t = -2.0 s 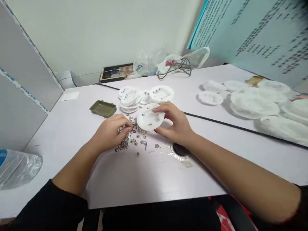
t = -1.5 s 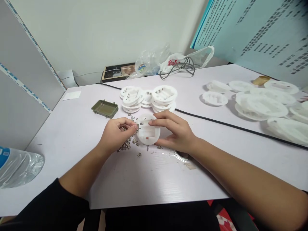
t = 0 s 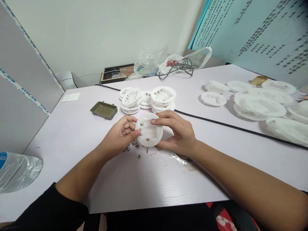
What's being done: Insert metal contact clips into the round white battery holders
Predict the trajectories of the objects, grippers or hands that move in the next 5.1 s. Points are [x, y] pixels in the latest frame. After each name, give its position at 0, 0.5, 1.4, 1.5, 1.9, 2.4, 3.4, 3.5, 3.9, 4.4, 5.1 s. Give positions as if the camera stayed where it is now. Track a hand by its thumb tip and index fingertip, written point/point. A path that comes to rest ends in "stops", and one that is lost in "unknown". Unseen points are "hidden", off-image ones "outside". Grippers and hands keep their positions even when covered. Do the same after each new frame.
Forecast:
round white battery holder: [149, 130] [148, 136] [148, 128] [148, 130] [146, 131] [146, 130] [147, 113] [148, 113] [156, 116] [147, 130] [146, 129]
left hand: [145, 133]/[139, 124] [147, 144]/[141, 130] [140, 136]/[141, 138] [141, 136]/[140, 136] [145, 144]/[138, 139] [143, 140]/[138, 138] [153, 144]/[139, 145] [154, 151]/[142, 149] [149, 146]/[146, 150] [137, 132]/[139, 139] [143, 130]/[141, 130]
right hand: [148, 138]/[149, 125] [147, 147]/[147, 133] [146, 140]/[150, 122] [145, 139]/[149, 126] [142, 140]/[164, 134] [143, 138]/[156, 136] [152, 119]/[151, 111] [151, 119]/[153, 110] [152, 119]/[154, 105] [146, 127]/[146, 135] [146, 127]/[148, 136]

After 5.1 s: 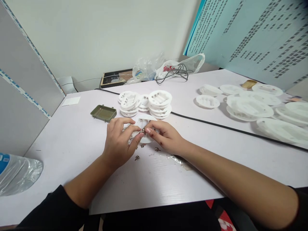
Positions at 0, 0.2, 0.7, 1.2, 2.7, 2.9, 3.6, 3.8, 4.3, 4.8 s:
round white battery holder: [144, 130] [144, 130] [148, 124] [144, 122] [145, 121] [145, 121] [146, 130] [145, 129] stops
small metal contact clip: [143, 132] [143, 131] [141, 131] [133, 125] [138, 125] [139, 125] hidden hidden hidden hidden
left hand: [141, 131]/[140, 131] [139, 131]/[139, 133] [139, 132]/[140, 134] [135, 128]/[131, 135] [132, 130]/[137, 126] [132, 130]/[140, 127] [138, 133]/[138, 136] [147, 138]/[140, 139] [147, 140]/[140, 139] [135, 132]/[136, 132]
right hand: [144, 128]/[146, 137] [144, 130]/[143, 136] [150, 116]/[144, 113] [149, 124]/[148, 112] [150, 122]/[149, 116] [150, 122]/[148, 116] [142, 135]/[150, 130] [143, 133]/[159, 132] [143, 131]/[155, 132] [145, 128]/[147, 131]

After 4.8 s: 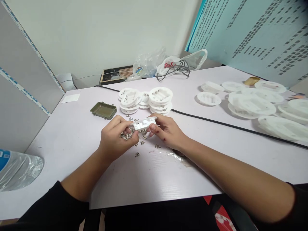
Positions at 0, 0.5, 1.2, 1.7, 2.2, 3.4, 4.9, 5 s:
round white battery holder: [144, 124] [152, 113] [153, 111] [153, 110] [151, 111] [147, 119] [144, 132] [144, 132]
left hand: [135, 129]/[135, 129] [136, 128]/[137, 128] [135, 132]/[139, 134] [143, 143]/[147, 144] [162, 169]/[157, 146] [134, 127]/[136, 128] [135, 126]/[134, 126] [134, 126]/[133, 128]
right hand: [145, 125]/[147, 128] [151, 126]/[154, 110] [152, 124]/[154, 106] [152, 123]/[154, 105] [152, 124]/[152, 107] [149, 130]/[146, 115] [146, 141]/[138, 124] [147, 140]/[139, 124]

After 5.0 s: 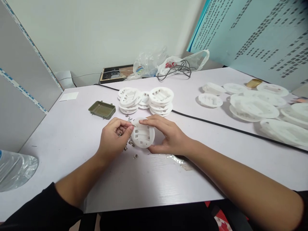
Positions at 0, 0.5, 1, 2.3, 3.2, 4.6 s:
round white battery holder: [143, 133] [143, 135] [146, 137] [146, 136] [143, 126] [143, 124]
small metal contact clip: [134, 126] [135, 128] [137, 130] [138, 130] hidden hidden
left hand: [132, 127]/[132, 129] [135, 129]/[130, 134] [143, 132]/[132, 130] [133, 132]/[137, 133] [137, 134]/[137, 137] [133, 133]/[135, 130]
right hand: [145, 142]/[138, 125] [147, 144]/[141, 130] [151, 147]/[145, 131] [151, 147]/[145, 125] [143, 131]/[158, 131] [149, 128]/[152, 130]

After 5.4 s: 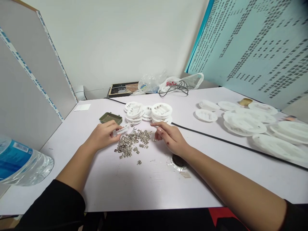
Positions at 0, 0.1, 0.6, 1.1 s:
round white battery holder: [122, 130] [121, 129] [120, 122] [121, 121]
left hand: [119, 133]/[122, 132] [119, 132]/[122, 130] [120, 127]/[121, 123] [129, 130]/[133, 127]

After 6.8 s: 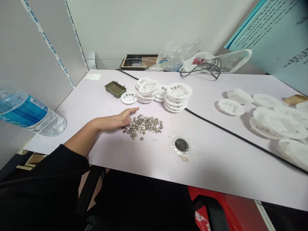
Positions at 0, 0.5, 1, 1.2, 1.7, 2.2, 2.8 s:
round white battery holder: [231, 107] [231, 107] [231, 107] [221, 104] [218, 105] [229, 92] [192, 111]
pile of metal contact clips: [142, 126] [148, 127] stops
left hand: [134, 118]/[140, 108] [147, 123]/[151, 109] [144, 113]/[149, 114] [146, 108]/[151, 109] [146, 120]/[149, 120] [148, 122]/[149, 121] [146, 121]/[147, 123]

